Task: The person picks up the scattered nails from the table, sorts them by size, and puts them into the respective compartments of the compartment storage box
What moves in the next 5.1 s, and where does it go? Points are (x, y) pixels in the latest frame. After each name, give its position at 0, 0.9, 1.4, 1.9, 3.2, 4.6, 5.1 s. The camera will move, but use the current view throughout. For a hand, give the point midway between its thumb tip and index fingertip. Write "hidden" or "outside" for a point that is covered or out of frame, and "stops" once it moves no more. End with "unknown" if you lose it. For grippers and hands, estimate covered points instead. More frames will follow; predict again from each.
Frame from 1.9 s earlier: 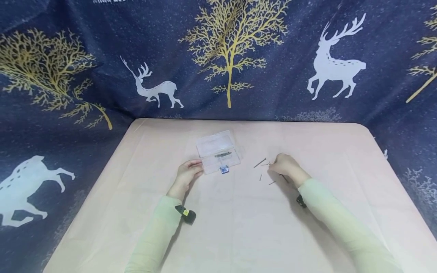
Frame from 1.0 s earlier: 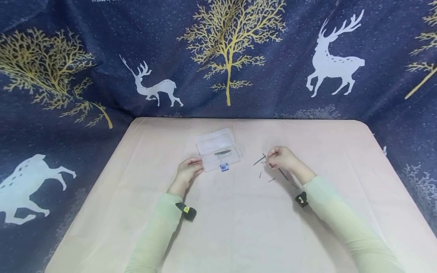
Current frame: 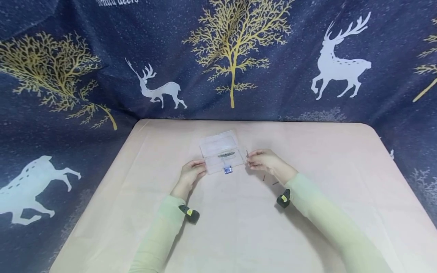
long dark nail: (247, 154) (233, 143) (225, 143) (226, 152) hidden hidden hidden
right hand: (247, 158) (234, 148) (229, 146) (228, 149) (253, 161) (266, 165) (263, 164)

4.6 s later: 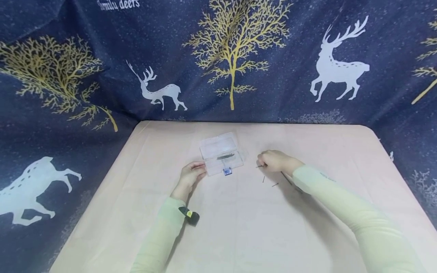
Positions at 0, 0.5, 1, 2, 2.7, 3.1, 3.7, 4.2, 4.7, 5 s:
long dark nail: (262, 166) (259, 164) (252, 157) (231, 151) (222, 156) hidden hidden hidden hidden hidden
right hand: (265, 167) (263, 166) (258, 158) (233, 151) (226, 154) (230, 155) (248, 157) (268, 160) (279, 169) (283, 174)

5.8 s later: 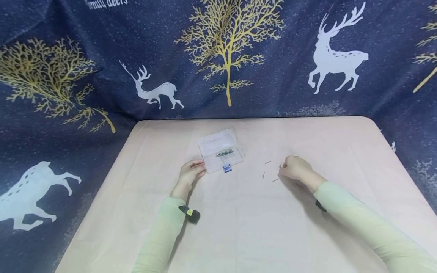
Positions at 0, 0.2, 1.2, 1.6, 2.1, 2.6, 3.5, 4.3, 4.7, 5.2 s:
long dark nail: (280, 169) (281, 164) (266, 162) (253, 158) (239, 152) (224, 152) (222, 155) hidden hidden hidden
right hand: (283, 170) (284, 167) (266, 161) (252, 157) (238, 152) (230, 148) (229, 149) (238, 147) (243, 160) (253, 173)

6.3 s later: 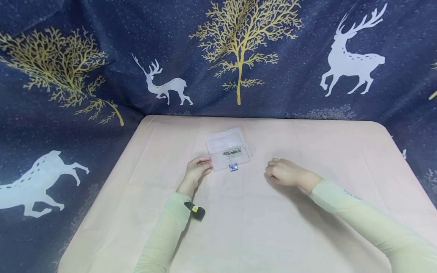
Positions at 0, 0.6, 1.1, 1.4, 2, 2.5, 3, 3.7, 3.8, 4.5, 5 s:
right hand: (273, 178) (271, 176) (255, 165) (245, 159) (237, 155) (236, 157) (243, 163) (266, 175) (270, 177) (281, 183) (280, 183)

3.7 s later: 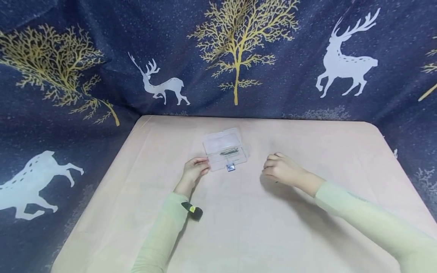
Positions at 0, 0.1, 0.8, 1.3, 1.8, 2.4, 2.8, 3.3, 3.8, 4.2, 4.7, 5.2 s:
right hand: (264, 175) (267, 176) (278, 183) (277, 182) (276, 179) (263, 168) (253, 161) (242, 154) (236, 156) (237, 156) (253, 161) (275, 170)

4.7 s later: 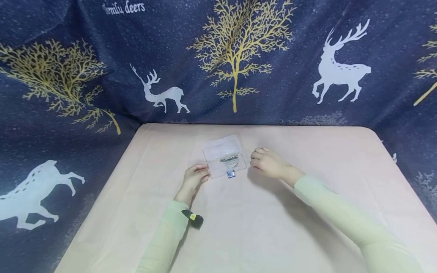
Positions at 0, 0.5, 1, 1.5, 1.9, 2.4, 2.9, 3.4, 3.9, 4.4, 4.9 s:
short thin nail: hidden hidden hidden hidden hidden (301, 196) (290, 188) (280, 180) (270, 172) (256, 167) (245, 163)
right hand: (252, 167) (274, 175) (288, 183) (299, 191) (303, 195) (304, 199) (301, 193) (287, 181) (274, 170) (258, 165) (247, 162)

